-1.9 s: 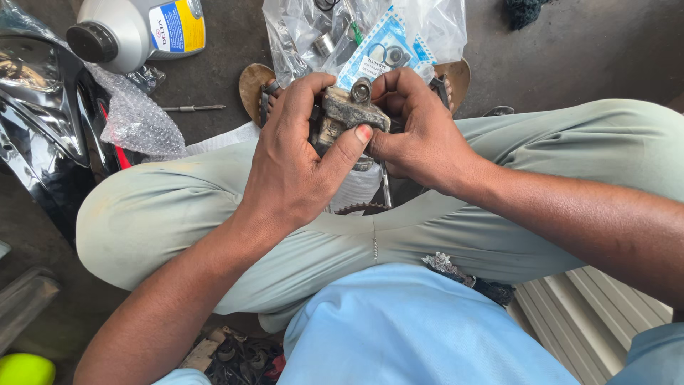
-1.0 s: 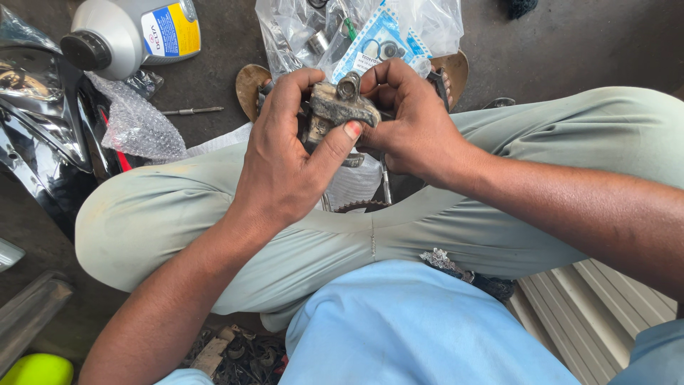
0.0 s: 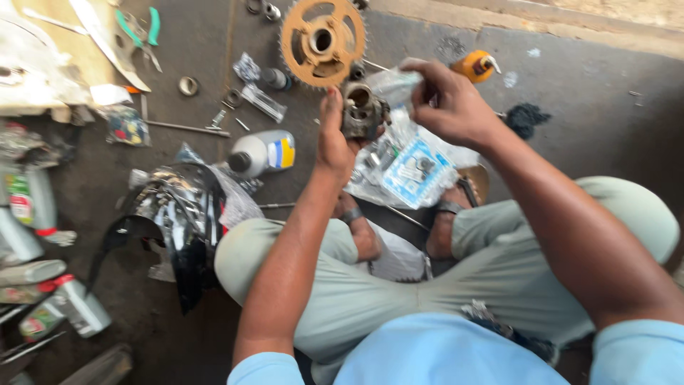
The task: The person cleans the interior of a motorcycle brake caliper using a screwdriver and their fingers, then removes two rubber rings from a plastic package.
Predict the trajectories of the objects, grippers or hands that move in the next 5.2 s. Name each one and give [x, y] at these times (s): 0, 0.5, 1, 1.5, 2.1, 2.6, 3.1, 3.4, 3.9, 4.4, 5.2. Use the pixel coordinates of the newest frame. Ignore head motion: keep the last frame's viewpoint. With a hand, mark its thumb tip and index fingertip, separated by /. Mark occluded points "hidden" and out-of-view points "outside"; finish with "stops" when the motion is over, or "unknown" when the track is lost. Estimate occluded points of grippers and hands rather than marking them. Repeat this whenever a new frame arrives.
grimy metal brake caliper: [362, 112] [373, 118] [369, 124] [375, 122] [392, 130] [396, 141] [390, 145] [396, 140] [395, 131] [387, 129] [385, 132]
left hand: [329, 92]/[355, 87] [340, 108]/[365, 96] [339, 107]/[364, 96] [344, 104]/[376, 107] [353, 105]/[395, 120] [379, 114]/[372, 141] [383, 132]/[380, 135] [374, 109]/[388, 118] [368, 107]/[385, 103] [371, 106]/[383, 117] [373, 105]/[382, 123]
right hand: [417, 113]/[405, 70] [383, 151]/[377, 132] [385, 152]/[365, 121] [381, 147]/[378, 127] [390, 126]/[386, 122] [401, 126]/[383, 115] [400, 128]/[387, 112] [403, 122]/[386, 109] [422, 63]/[429, 75] [426, 137]/[393, 134] [434, 143]/[382, 134]

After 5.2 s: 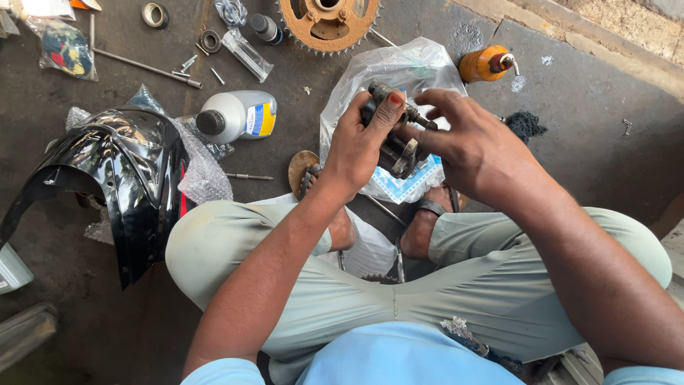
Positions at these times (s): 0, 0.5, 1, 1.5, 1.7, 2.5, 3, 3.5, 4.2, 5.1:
grimy metal brake caliper: [399, 130] [399, 135] [400, 139] [406, 143] [413, 149] [412, 122] [407, 129] [393, 125] [415, 186] [426, 141]
left hand: [396, 100]/[395, 118] [403, 105]/[403, 118] [407, 106]/[404, 121] [382, 96]/[407, 119] [413, 116]/[411, 127] [390, 138]/[403, 101] [368, 127]/[399, 106] [355, 104]/[383, 99] [396, 120]/[437, 173] [408, 140]/[418, 127]
right hand: [450, 153]/[396, 133] [432, 148]/[400, 119] [445, 145]/[405, 119] [436, 124]/[443, 97] [420, 141]/[414, 116] [444, 231]/[452, 224] [399, 230]/[391, 210] [408, 215]/[395, 208] [454, 153]/[454, 115] [551, 145]/[481, 200]

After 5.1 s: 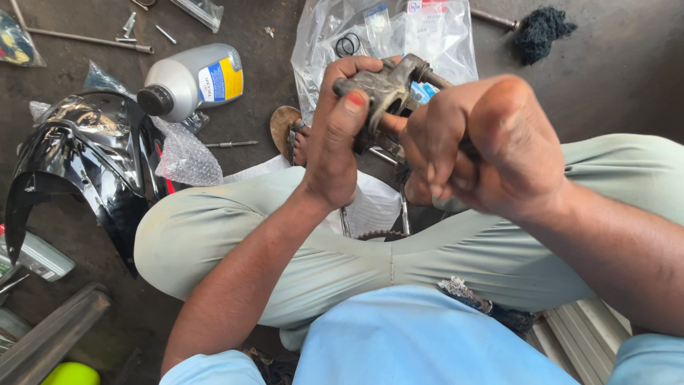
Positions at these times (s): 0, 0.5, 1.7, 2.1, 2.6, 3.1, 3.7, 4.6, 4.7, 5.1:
grimy metal brake caliper: [385, 94] [382, 91] [351, 130] [364, 153] [403, 121] [370, 122] [369, 115] [451, 124] [439, 109] [432, 118]
left hand: [356, 100]/[376, 73] [350, 93]/[370, 72] [291, 64]/[374, 92] [325, 96]/[361, 60] [378, 126]/[367, 45] [364, 102]/[354, 14] [352, 100]/[355, 39] [388, 146]/[400, 107] [378, 136]/[393, 115] [385, 148]/[400, 137]
right hand: [527, 108]/[450, 176] [451, 213]/[421, 196] [412, 156]/[384, 97] [408, 129]/[390, 81] [419, 139]/[433, 78] [378, 154]/[376, 110] [373, 145]/[375, 101] [428, 59]/[386, 52] [406, 57]/[384, 62] [395, 72]/[386, 84]

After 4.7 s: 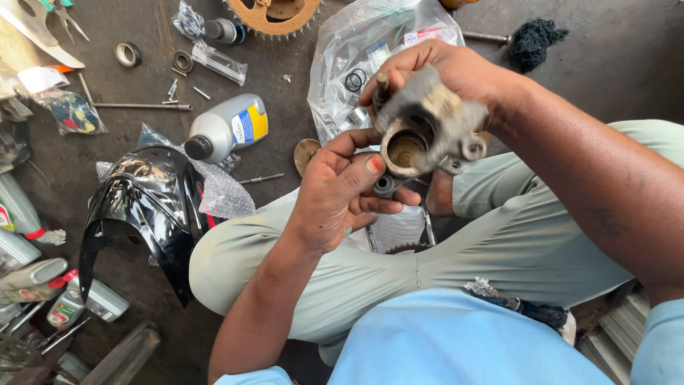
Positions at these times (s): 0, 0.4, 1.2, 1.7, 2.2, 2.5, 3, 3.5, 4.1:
grimy metal brake caliper: [424, 130] [419, 139] [426, 153] [403, 164] [401, 158] [405, 150] [402, 152] [370, 136] [320, 103]
left hand: [372, 158]/[386, 140] [378, 168]/[393, 157] [384, 182]/[372, 177] [379, 168]/[351, 131] [371, 162]/[348, 125] [375, 163]/[346, 124] [378, 158]/[351, 118] [323, 116]/[375, 96] [288, 123]/[293, 72]
right hand: [390, 91]/[374, 97] [384, 104]/[379, 115] [384, 119]/[373, 132] [375, 118]/[367, 113] [382, 107]/[381, 104] [384, 104]/[382, 101] [390, 103]/[386, 98] [395, 48]/[396, 40] [372, 156]/[379, 152]

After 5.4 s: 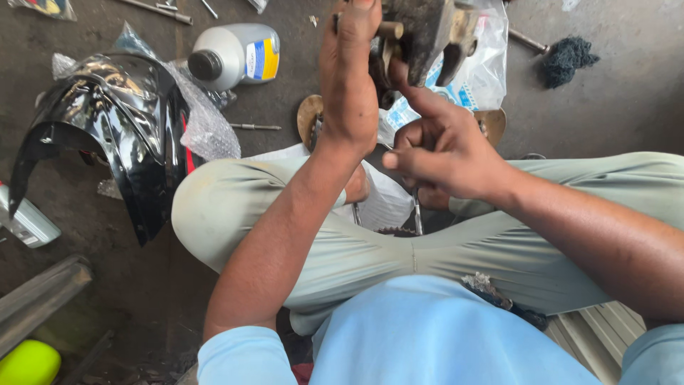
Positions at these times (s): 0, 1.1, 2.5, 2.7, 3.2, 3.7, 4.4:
grimy metal brake caliper: [419, 34] [409, 71] [411, 74] [356, 63] [349, 62] [385, 66] [399, 69]
left hand: [355, 10]/[375, 28] [334, 34]/[386, 39] [339, 32]/[383, 42] [289, 22]/[350, 34] [265, 23]/[334, 30] [318, 52]/[348, 48] [326, 40]/[361, 37]
right hand: [393, 166]/[395, 67] [416, 135]/[411, 84] [403, 157]/[402, 87] [393, 199]/[380, 135] [414, 197]/[409, 188] [396, 164]/[396, 103] [387, 171]/[395, 109]

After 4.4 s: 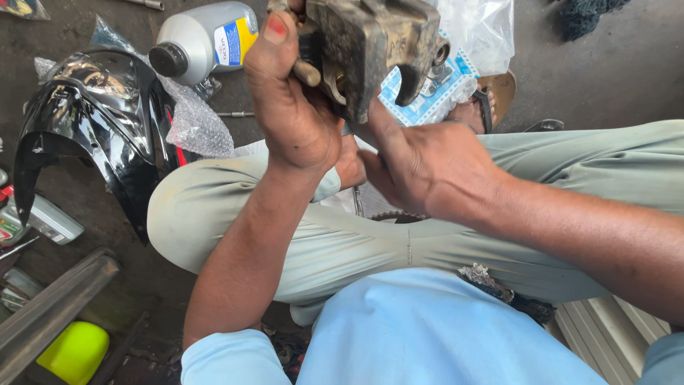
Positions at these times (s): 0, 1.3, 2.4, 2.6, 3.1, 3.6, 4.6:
grimy metal brake caliper: [366, 51] [379, 67] [370, 69] [366, 68] [367, 74] [374, 74] [375, 78]
left hand: [273, 28]/[318, 17] [280, 29]/[337, 52] [267, 23]/[329, 51] [269, 22]/[330, 45] [268, 28]/[322, 46] [273, 27]/[323, 52] [276, 53]/[299, 54]
right hand: [373, 164]/[372, 96] [373, 159]/[371, 76] [394, 104]/[369, 61] [397, 110]/[371, 54] [386, 158]/[352, 93] [382, 155]/[358, 92] [402, 105]/[424, 26]

